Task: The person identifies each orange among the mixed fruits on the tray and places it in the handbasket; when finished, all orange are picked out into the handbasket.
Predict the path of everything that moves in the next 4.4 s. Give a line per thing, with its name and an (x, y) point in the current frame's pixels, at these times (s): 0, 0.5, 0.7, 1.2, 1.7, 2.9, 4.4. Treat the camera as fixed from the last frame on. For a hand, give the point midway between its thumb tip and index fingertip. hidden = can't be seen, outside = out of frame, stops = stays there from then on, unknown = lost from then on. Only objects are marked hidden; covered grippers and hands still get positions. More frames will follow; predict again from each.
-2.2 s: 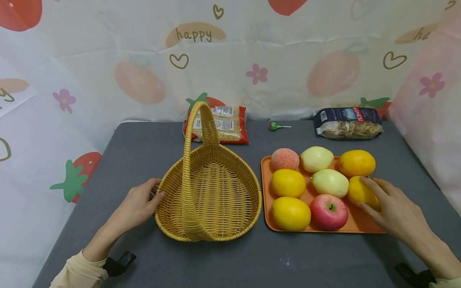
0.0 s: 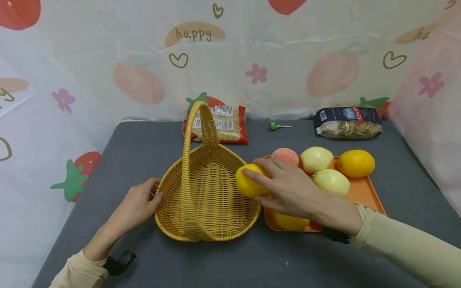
yellow-orange orange: (254, 181) (237, 194) (235, 199) (234, 204) stops
right hand: (246, 183) (231, 195) (229, 199) (226, 203) (228, 200) (249, 179) (338, 166)

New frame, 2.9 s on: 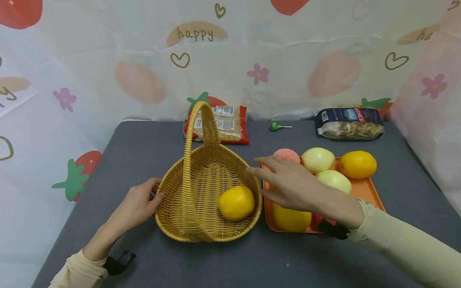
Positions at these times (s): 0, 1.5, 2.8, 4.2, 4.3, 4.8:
yellow-orange orange: (358, 165) (356, 166) (357, 167) (349, 151) (342, 148) (299, 141)
right hand: (250, 179) (340, 167) (345, 167) (339, 151) (332, 149) (291, 142)

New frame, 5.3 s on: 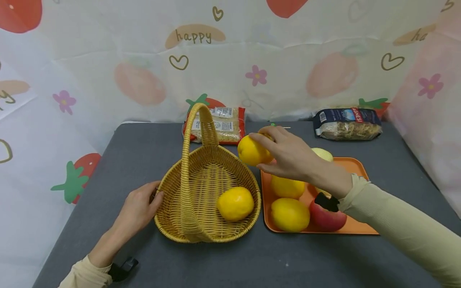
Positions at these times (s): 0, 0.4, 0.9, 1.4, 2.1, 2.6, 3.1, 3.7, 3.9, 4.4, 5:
yellow-orange orange: (255, 150) (232, 162) (224, 172) (225, 177) stops
right hand: (250, 152) (228, 162) (219, 169) (218, 174) (217, 178) (218, 177) (218, 176) (258, 168) (277, 178) (283, 204) (280, 213)

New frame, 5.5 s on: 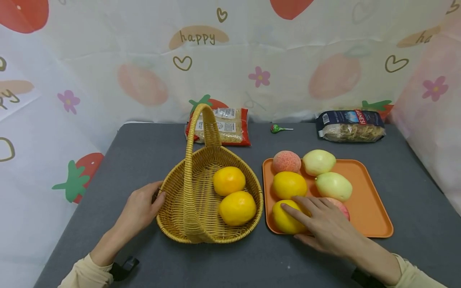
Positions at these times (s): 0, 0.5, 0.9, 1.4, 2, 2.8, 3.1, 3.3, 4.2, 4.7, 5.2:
yellow-orange orange: (291, 217) (291, 217) (291, 216) (292, 217) (292, 217) (287, 192) (274, 179) (260, 174) (205, 183) (192, 196) (194, 206)
right hand: (282, 217) (282, 217) (282, 217) (283, 216) (282, 217) (278, 191) (266, 178) (255, 174) (202, 183) (196, 195) (194, 204)

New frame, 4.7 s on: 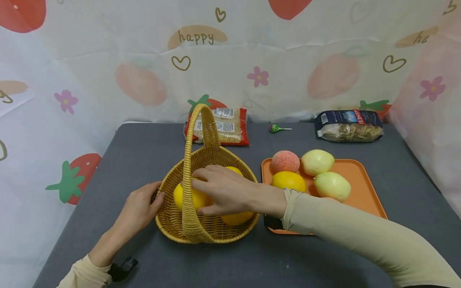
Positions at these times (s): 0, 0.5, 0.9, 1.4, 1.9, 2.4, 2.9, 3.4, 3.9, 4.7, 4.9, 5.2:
yellow-orange orange: (191, 196) (193, 206) (196, 212) (199, 212) stops
right hand: (195, 195) (193, 204) (190, 214) (199, 213) (198, 210) (199, 209) (202, 208) (236, 179) (282, 175) (279, 187) stops

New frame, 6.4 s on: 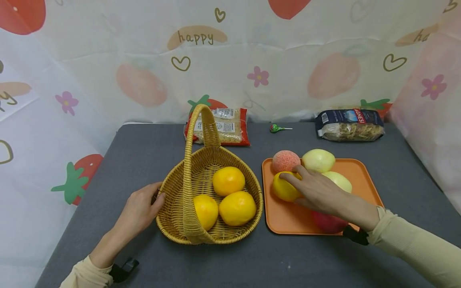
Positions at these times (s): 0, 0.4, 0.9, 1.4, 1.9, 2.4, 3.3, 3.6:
yellow-orange orange: (289, 186) (289, 187) (289, 188) (289, 189) (289, 187) (282, 171) (236, 152) (221, 157)
right hand: (280, 187) (280, 186) (280, 187) (280, 187) (280, 184) (275, 170) (233, 154) (218, 158)

